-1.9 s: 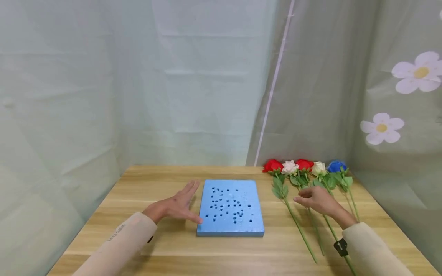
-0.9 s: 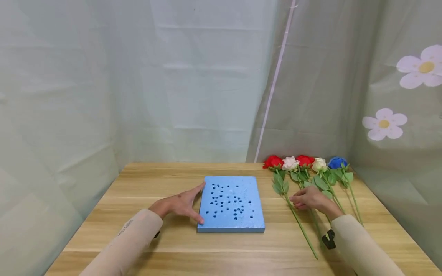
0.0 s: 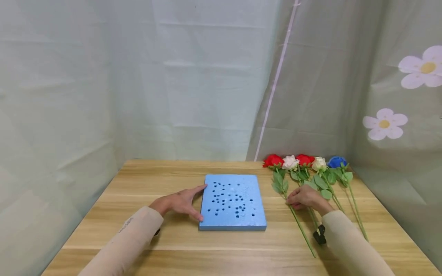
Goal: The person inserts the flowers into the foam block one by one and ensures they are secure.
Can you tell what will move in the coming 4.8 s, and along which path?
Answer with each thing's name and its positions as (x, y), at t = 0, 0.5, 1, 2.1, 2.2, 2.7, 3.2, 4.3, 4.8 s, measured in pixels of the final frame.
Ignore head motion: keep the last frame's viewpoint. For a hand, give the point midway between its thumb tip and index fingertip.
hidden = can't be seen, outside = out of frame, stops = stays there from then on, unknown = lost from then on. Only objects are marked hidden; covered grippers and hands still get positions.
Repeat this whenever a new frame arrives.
red artificial rose: (284, 192) (282, 185) (278, 173) (267, 150) (267, 149) (261, 146) (255, 143) (243, 140) (237, 139)
right hand: (280, 203) (278, 197) (273, 187) (260, 163) (260, 164) (253, 159) (247, 157) (233, 155) (226, 154)

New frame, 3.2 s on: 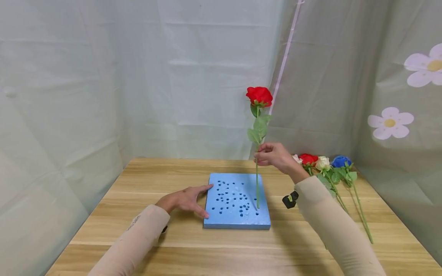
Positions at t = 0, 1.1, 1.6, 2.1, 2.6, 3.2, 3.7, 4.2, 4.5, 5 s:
red artificial rose: (258, 141) (245, 138) (239, 138) (234, 137) (234, 137) (228, 138) (224, 140) (224, 143) (223, 144) (220, 147)
right hand: (249, 156) (235, 153) (229, 152) (224, 151) (223, 151) (217, 151) (214, 153) (212, 157) (212, 157) (208, 162)

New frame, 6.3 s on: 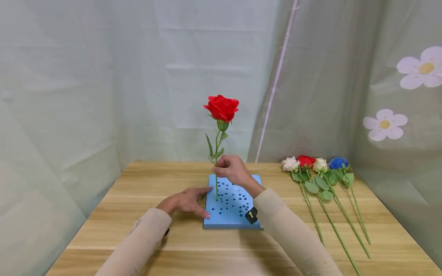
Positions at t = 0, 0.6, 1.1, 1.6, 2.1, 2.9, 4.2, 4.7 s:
right hand: (206, 170) (207, 167) (204, 170) (202, 168) (204, 170) (204, 171) (226, 166) (243, 166)

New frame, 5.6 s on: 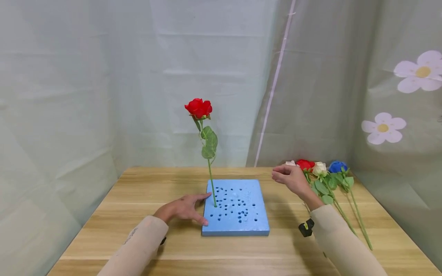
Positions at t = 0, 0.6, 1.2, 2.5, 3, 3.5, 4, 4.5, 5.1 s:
pale pink artificial rose: (303, 195) (303, 195) (303, 195) (303, 195) (302, 196) (300, 194) (295, 183) (292, 169) (284, 162)
right hand: (266, 173) (276, 175) (288, 178) (300, 197) (297, 200) (292, 197) (287, 187) (282, 174) (274, 166)

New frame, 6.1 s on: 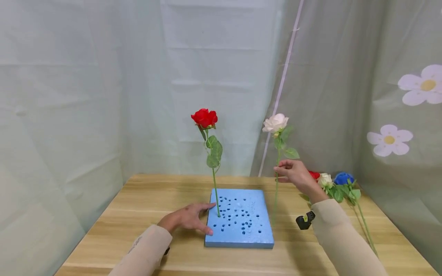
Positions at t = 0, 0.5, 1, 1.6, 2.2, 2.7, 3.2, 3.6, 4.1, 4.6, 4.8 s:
pale pink artificial rose: (278, 163) (269, 161) (263, 162) (252, 157) (243, 155) (239, 154) (237, 153) (236, 155) (234, 155) stops
right hand: (269, 169) (260, 169) (253, 170) (242, 166) (233, 165) (230, 164) (227, 164) (225, 165) (224, 167) stops

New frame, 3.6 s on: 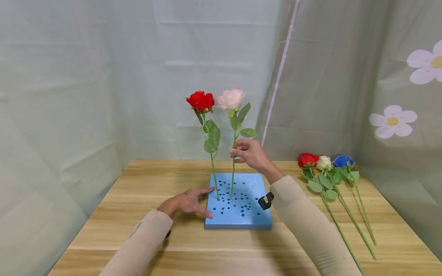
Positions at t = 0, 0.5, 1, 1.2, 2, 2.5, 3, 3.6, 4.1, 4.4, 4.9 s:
pale pink artificial rose: (234, 141) (233, 142) (232, 141) (230, 142) (227, 144) (227, 146) (225, 151) stops
right hand: (223, 152) (222, 154) (220, 153) (219, 154) (215, 156) (215, 158) (214, 164) (214, 166) (212, 167) (211, 169) (214, 168)

